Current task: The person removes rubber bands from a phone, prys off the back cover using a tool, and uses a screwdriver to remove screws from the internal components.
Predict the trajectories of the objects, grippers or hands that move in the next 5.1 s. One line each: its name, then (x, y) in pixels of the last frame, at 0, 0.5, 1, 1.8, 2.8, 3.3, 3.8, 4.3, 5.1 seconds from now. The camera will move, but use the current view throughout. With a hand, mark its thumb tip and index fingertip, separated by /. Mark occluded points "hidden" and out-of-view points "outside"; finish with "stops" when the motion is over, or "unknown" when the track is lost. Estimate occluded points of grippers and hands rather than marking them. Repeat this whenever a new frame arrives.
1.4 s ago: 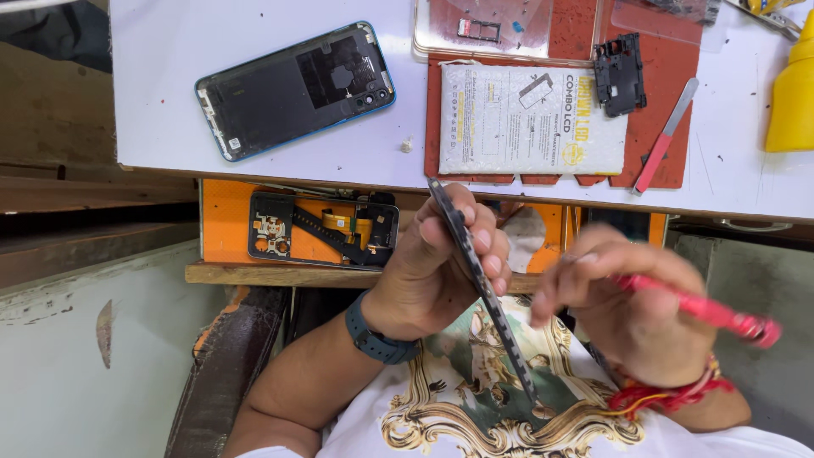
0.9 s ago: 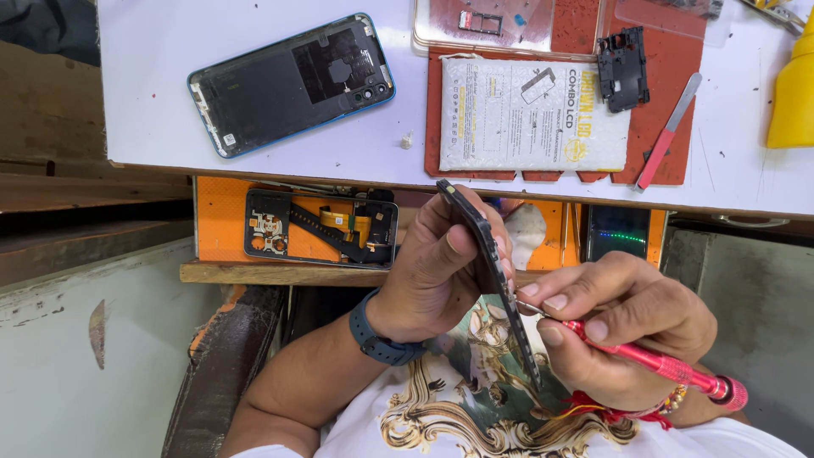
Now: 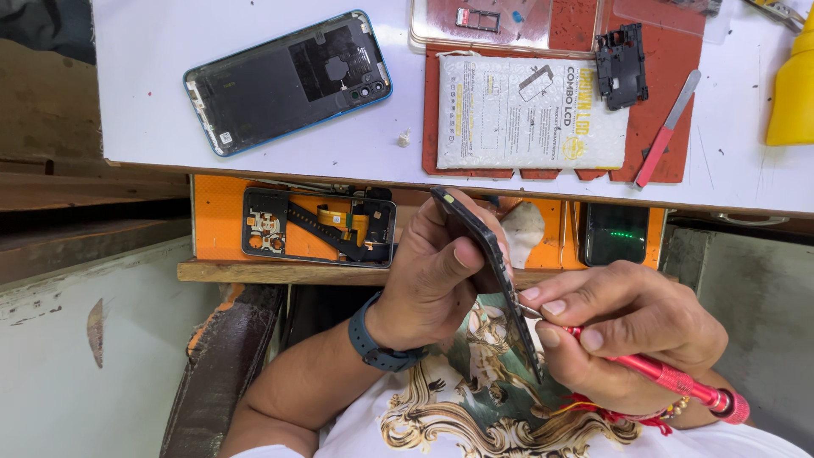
red precision screwdriver: (642, 364) (635, 354) (633, 348) (632, 352) (630, 354) (627, 353) stops
left hand: (461, 253)/(479, 235) (460, 244)/(480, 225) (456, 237)/(478, 217) (456, 241)/(474, 222) (453, 247)/(478, 233) (453, 245)/(473, 230) (451, 245)/(478, 229) (454, 243)/(479, 226) (458, 236)/(477, 212)
right hand: (548, 328)/(590, 327) (542, 318)/(584, 319) (539, 314)/(580, 317) (535, 319)/(575, 322) (532, 321)/(573, 323) (530, 320)/(572, 322) (530, 322)/(570, 324) (530, 316)/(572, 321) (531, 314)/(572, 320)

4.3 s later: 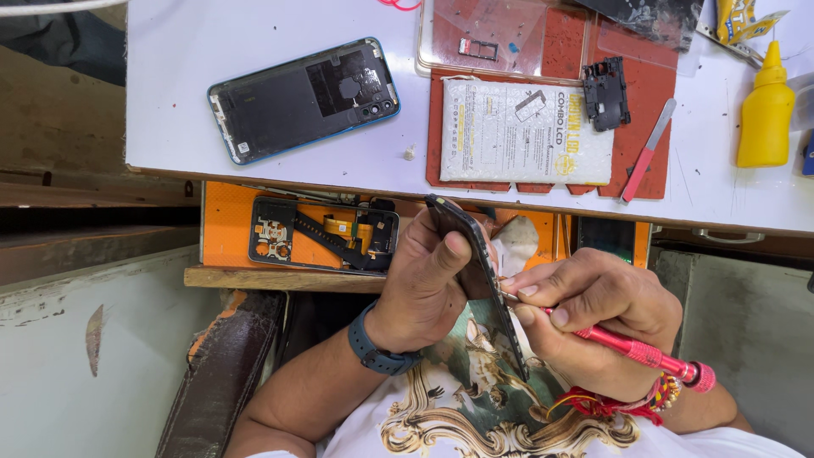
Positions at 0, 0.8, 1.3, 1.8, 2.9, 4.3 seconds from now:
opened phone with exposed battery and circuit board: (488, 284) (489, 282) (446, 293) (456, 294) (476, 321) hidden
red precision screwdriver: (613, 340) (613, 339) (698, 356) (525, 288) (598, 317) hidden
left hand: (455, 243)/(477, 229) (458, 237)/(475, 216) (395, 199)/(481, 222) (405, 201)/(517, 197) (401, 259)/(566, 238) (549, 347)/(579, 359)
right hand: (525, 313)/(564, 315) (526, 311)/(565, 314) (594, 317)/(628, 328) (486, 281)/(492, 261) (532, 311)/(540, 290) (645, 378)/(665, 415)

